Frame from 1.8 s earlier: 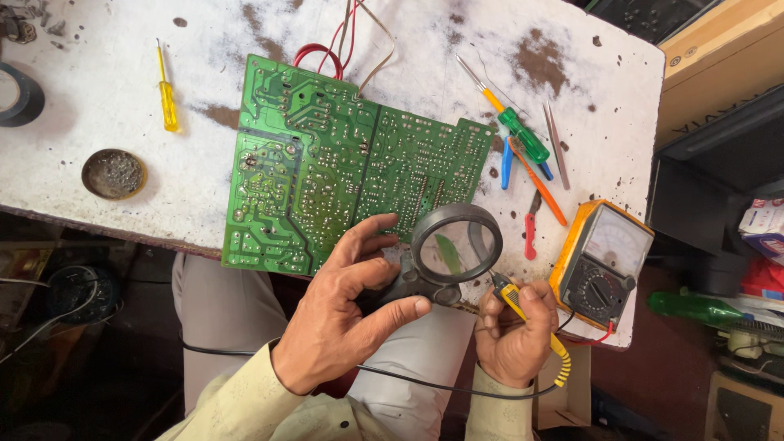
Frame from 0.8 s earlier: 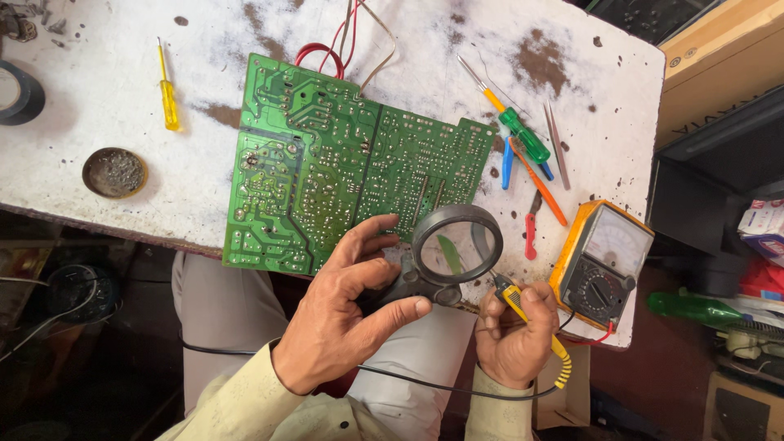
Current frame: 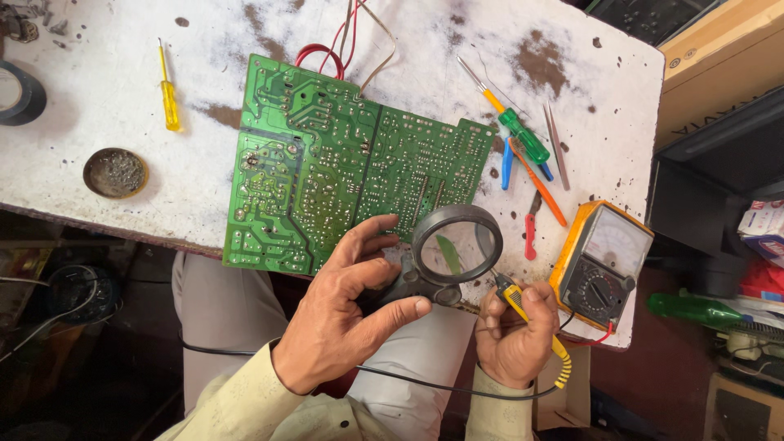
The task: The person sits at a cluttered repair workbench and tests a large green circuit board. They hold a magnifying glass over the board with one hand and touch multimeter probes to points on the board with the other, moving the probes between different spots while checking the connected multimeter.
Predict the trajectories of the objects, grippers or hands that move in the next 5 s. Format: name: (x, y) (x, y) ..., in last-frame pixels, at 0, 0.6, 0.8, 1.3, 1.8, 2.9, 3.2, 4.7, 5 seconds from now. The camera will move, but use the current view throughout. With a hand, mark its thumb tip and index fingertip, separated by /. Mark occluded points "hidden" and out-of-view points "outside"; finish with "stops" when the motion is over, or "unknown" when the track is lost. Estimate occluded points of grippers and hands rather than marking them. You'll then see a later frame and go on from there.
yellow-handled soldering iron: (512, 295) (510, 296) (509, 295) (511, 297) (510, 295) (567, 336) (533, 356) (539, 312) (519, 295)
right hand: (532, 294)/(520, 293) (531, 294)/(519, 294) (531, 292)/(519, 294) (531, 295)/(519, 295) (530, 292)/(520, 295) (590, 342)/(578, 341) (548, 359)/(545, 355) (564, 315)/(551, 312) (539, 293)/(533, 292)

